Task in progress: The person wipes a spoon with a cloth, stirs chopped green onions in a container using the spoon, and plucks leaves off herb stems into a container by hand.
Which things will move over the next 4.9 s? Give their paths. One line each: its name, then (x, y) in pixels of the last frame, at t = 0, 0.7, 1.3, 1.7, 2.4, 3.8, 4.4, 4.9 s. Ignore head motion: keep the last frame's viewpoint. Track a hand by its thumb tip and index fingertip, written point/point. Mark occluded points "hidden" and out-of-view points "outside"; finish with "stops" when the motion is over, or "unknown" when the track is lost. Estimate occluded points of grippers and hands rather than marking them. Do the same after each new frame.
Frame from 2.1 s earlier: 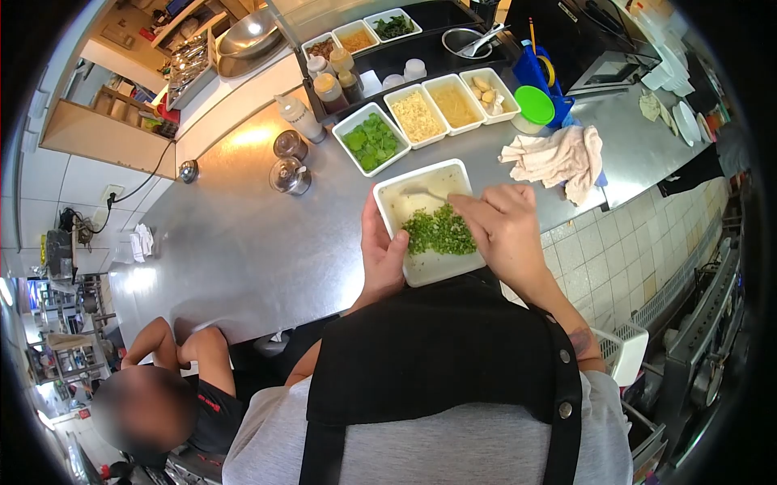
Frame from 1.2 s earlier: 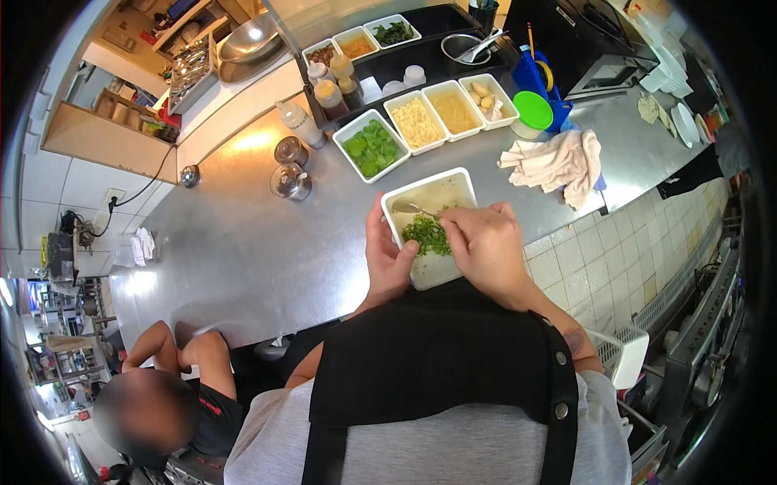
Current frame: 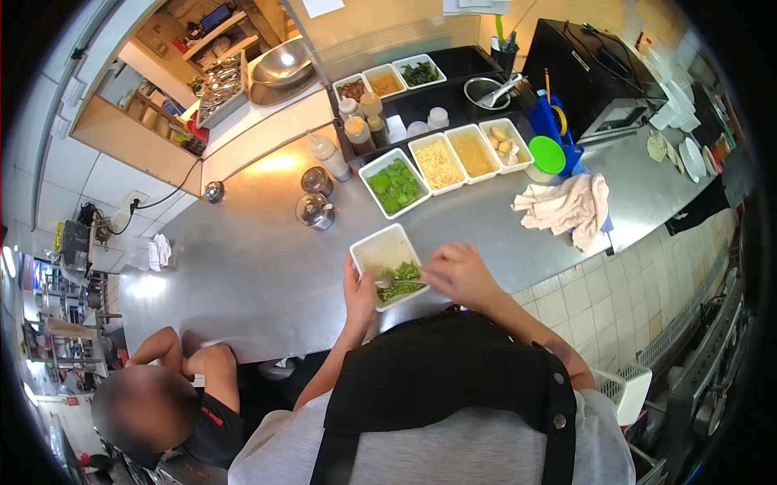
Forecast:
white container of chopped green onions: (390, 266) (356, 230) (365, 226) stops
metal spoon: (397, 283) (360, 242) (370, 234) stops
white container of leafy herbs: (395, 183) (420, 221) (473, 244) (485, 248) stops
green herb sprig: hidden hidden hidden hidden (506, 228) (555, 237) stops
left hand: (368, 271)/(353, 250) (337, 233)/(332, 222) (376, 259)/(369, 259) (403, 261)/(399, 269) (436, 276)/(430, 277) (476, 281)/(473, 251) (486, 257)/(492, 247) (487, 249)/(483, 250)
right hand: (431, 278)/(426, 266) (442, 251)/(441, 249) (490, 278)/(489, 270) (485, 247)/(490, 243) (510, 232)/(510, 229) (492, 257)/(497, 254) (505, 248)/(507, 246) (511, 247)/(513, 242)

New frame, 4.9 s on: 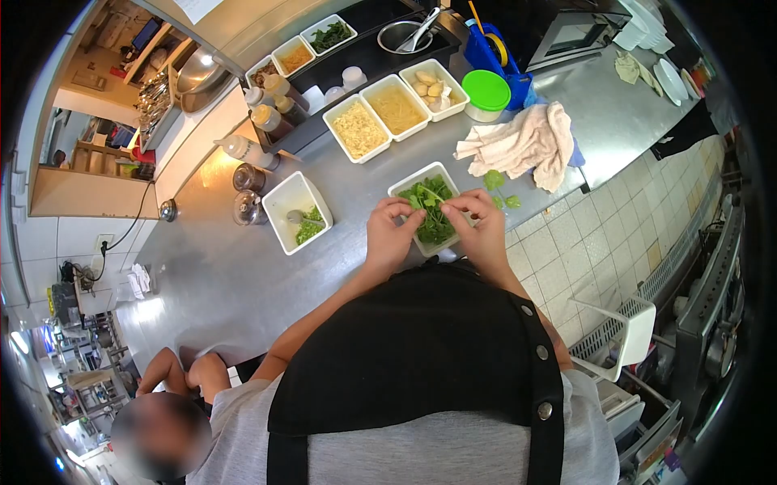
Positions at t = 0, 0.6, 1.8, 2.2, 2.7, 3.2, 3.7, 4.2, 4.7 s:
green herb sprig: (430, 198) (439, 198) (438, 209) (440, 210) hidden hidden hidden hidden hidden
left hand: (421, 214)/(418, 215) (422, 205)/(420, 186) (428, 209)/(431, 202) (427, 211)/(431, 203) (413, 212)/(414, 201) (418, 216)/(423, 212) (420, 205)/(423, 200) (424, 212)/(426, 207) (421, 218)/(420, 213)
right hand: (444, 210)/(446, 203) (458, 208)/(452, 210) (447, 213)/(448, 207) (449, 211)/(451, 206) (464, 204)/(467, 204) (460, 213)/(464, 208) (444, 211)/(444, 205) (454, 212)/(456, 207) (442, 220)/(443, 209)

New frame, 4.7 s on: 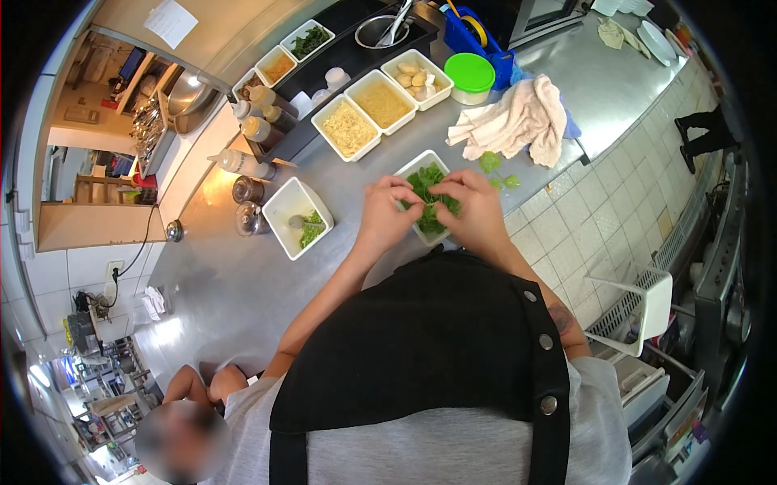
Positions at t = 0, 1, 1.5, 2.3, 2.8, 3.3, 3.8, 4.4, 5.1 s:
left hand: (418, 207)/(416, 203) (420, 220)/(438, 207) (429, 211)/(423, 204) (423, 196)/(424, 193) (418, 188)/(423, 187) (418, 189)/(421, 191) (423, 190)/(427, 191) (434, 200)/(434, 195) (416, 212)/(413, 212)
right hand: (438, 207)/(438, 195) (482, 185)/(477, 177) (462, 204)/(459, 199) (440, 199)/(442, 192) (432, 202)/(432, 192) (443, 200)/(441, 196) (443, 203)/(437, 189) (438, 201)/(437, 197) (480, 177)/(481, 158)

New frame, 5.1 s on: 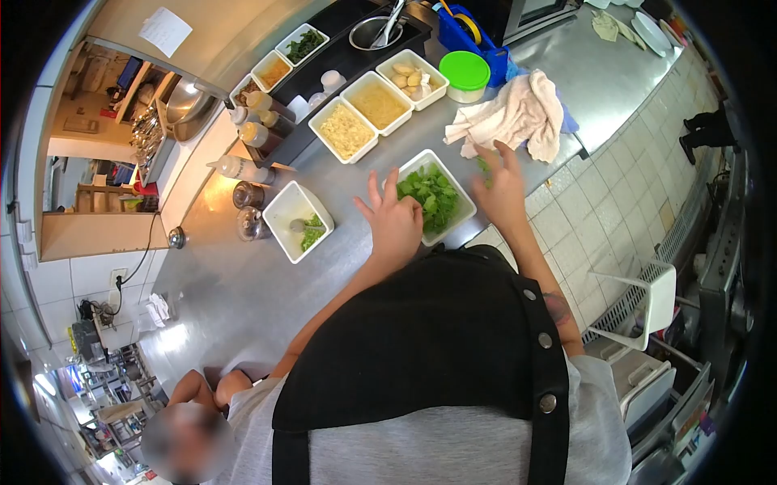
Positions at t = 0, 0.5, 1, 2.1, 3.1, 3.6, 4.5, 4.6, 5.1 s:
green herb sprig: hidden hidden (420, 169) (401, 168) (400, 175) (377, 163) (406, 180) (407, 180) hidden
left hand: (415, 212)/(412, 212) (415, 221)/(410, 195) (407, 201)/(394, 179) (399, 175)/(403, 174) (403, 176)/(410, 167) (393, 166)/(398, 161) (427, 187)/(427, 186) (429, 189)/(426, 188) (412, 214)/(409, 210)
right hand: (478, 175)/(478, 155) (441, 173)/(435, 169) (436, 166)/(437, 162) (429, 182)/(428, 175) (423, 188)/(419, 192) (432, 185)/(428, 185) (429, 185)/(425, 190) (429, 186)/(425, 192) (485, 171)/(483, 159)

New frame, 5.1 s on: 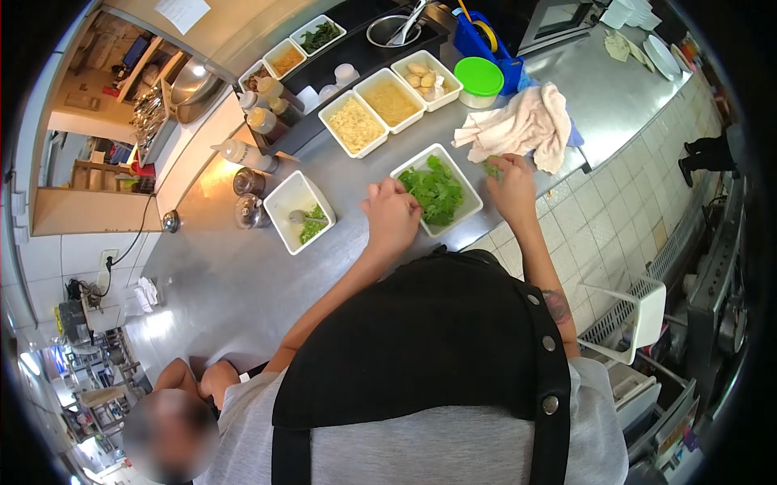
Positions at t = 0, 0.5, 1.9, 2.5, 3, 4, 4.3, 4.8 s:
green herb sprig: hidden (436, 164) (416, 152) (410, 164) (405, 158) (433, 161) hidden hidden
left hand: (418, 213)/(415, 209) (416, 215)/(411, 193) (419, 194)/(412, 181) (419, 174)/(418, 166) (415, 169)/(416, 165) (433, 179)/(428, 176) (426, 208)/(428, 205) (404, 191)/(403, 183)
right hand: (492, 177)/(490, 165) (447, 161)/(446, 157) (435, 169)/(437, 163) (435, 185)/(436, 179) (443, 178)/(440, 176) (467, 165)/(468, 163) (496, 179)/(495, 179) (499, 187)/(500, 187)

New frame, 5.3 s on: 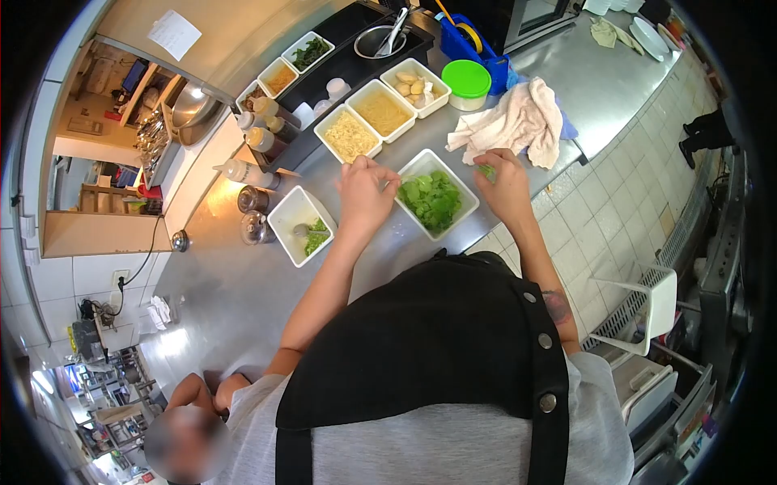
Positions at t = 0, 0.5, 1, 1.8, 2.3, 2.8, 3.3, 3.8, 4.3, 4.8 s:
left hand: (395, 184)/(393, 179) (417, 198)/(416, 192) (412, 197)/(411, 191) (479, 189)/(490, 182) (394, 179)/(394, 163) (449, 214)/(457, 198) (429, 210)/(436, 204) (428, 219)/(423, 205) (427, 197)/(426, 194) (426, 196)/(427, 195)
right hand: (480, 174)/(479, 162) (436, 196)/(434, 191) (433, 192)/(435, 185) (512, 157)/(504, 139) (508, 137)/(502, 111) (485, 165)/(480, 146) (480, 180)/(471, 166) (455, 201)/(459, 195) (443, 205)/(444, 198) (439, 207)/(438, 199)

